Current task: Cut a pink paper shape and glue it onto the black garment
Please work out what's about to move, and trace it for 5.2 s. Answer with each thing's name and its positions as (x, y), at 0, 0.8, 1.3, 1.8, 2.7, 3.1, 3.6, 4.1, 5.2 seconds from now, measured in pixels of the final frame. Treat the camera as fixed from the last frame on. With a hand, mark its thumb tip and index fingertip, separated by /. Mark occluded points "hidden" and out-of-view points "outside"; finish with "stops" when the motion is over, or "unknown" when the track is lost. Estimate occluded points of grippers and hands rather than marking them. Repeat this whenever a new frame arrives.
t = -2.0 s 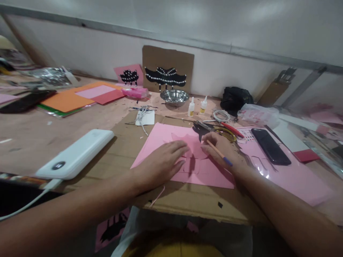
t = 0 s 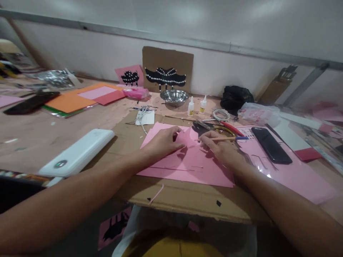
pink paper cutout: (190, 141) (195, 151) (192, 150) (192, 147) (191, 150) (187, 146) (188, 146) (190, 149) (191, 142)
pencil with blue cap: (226, 138) (227, 138) (221, 141) (223, 141) (217, 147) (207, 150) (208, 152) (209, 153) (198, 134)
left hand: (181, 145)/(180, 140) (191, 165)/(193, 167) (185, 156)/(187, 156) (184, 151)/(184, 150) (184, 159)/(184, 161) (179, 144)/(178, 136) (181, 140)/(181, 131) (183, 146)/(188, 134) (187, 151)/(190, 131)
right hand: (202, 138)/(200, 143) (204, 134)/(203, 141) (204, 143)/(197, 146) (203, 141)/(198, 143) (200, 148)/(197, 145) (200, 146)/(196, 146) (199, 148)/(195, 147) (199, 147)/(194, 146) (196, 136)/(190, 133)

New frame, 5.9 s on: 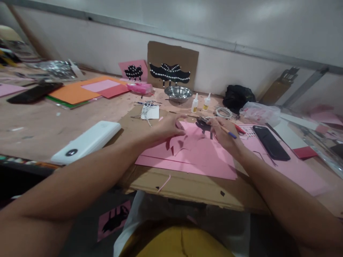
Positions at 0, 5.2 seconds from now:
pink paper cutout: (188, 136) (192, 146)
pencil with blue cap: (225, 130) (220, 136)
left hand: (184, 134)/(187, 119) (185, 149)/(188, 139)
right hand: (209, 120)/(208, 127) (203, 137)/(211, 144)

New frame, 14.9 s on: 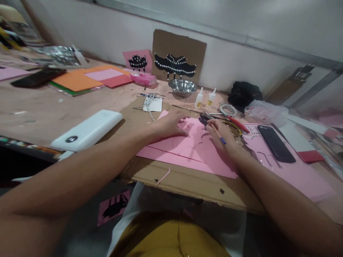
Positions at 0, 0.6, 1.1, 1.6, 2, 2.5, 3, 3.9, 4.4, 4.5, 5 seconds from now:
pink paper cutout: (194, 133) (192, 131) (195, 125) (198, 111) (202, 114) (197, 119) (198, 119) (190, 112) stops
pencil with blue cap: (218, 134) (223, 132) (236, 122) (227, 132) (234, 132) (233, 132) (234, 133) (215, 144) (213, 152) stops
left hand: (187, 134)/(191, 121) (189, 128)/(194, 111) (195, 115)/(192, 112) (194, 107)/(186, 108) (196, 114)/(189, 113) (200, 123)/(190, 127) (199, 123)/(187, 128) (189, 113)/(177, 122) (189, 114)/(178, 119) (189, 115)/(179, 120) (192, 118)/(182, 119)
right hand: (208, 127)/(207, 127) (203, 127)/(203, 124) (211, 111)/(213, 109) (206, 123)/(205, 126) (209, 123)/(206, 125) (208, 125)/(206, 128) (208, 125)/(207, 129) (207, 130)/(204, 130) (203, 134)/(194, 132) (202, 136)/(193, 132) (210, 127)/(204, 130)

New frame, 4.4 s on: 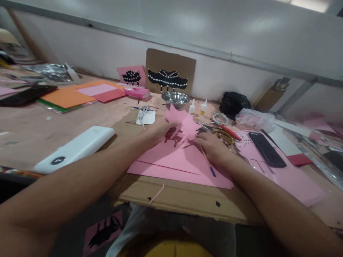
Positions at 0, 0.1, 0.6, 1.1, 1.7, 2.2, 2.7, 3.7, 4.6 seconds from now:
pink paper cutout: (183, 123) (183, 123) (185, 123) (187, 125) (190, 127) (182, 117) (180, 118) hidden (182, 115)
pencil with blue cap: (208, 161) (208, 161) (208, 161) (208, 161) (208, 161) (211, 165) (208, 125) hidden hidden
red-handled scissors: (208, 131) (208, 131) (208, 131) (208, 131) (208, 131) (208, 131) (208, 131) (208, 131) (220, 120)
left hand: (182, 125)/(172, 131) (183, 126)/(172, 132) (185, 129)/(176, 131) (189, 131)/(182, 130) (187, 126)/(180, 130) (180, 118)/(174, 123) (178, 121)/(169, 124) unknown
right hand: (197, 144)/(188, 142) (197, 146)/(187, 142) (204, 137)/(198, 139) (198, 135)/(200, 132) (201, 137)/(201, 131) (201, 153)/(199, 149) (216, 138)/(213, 139) (241, 128)/(237, 125) (220, 136)/(218, 129)

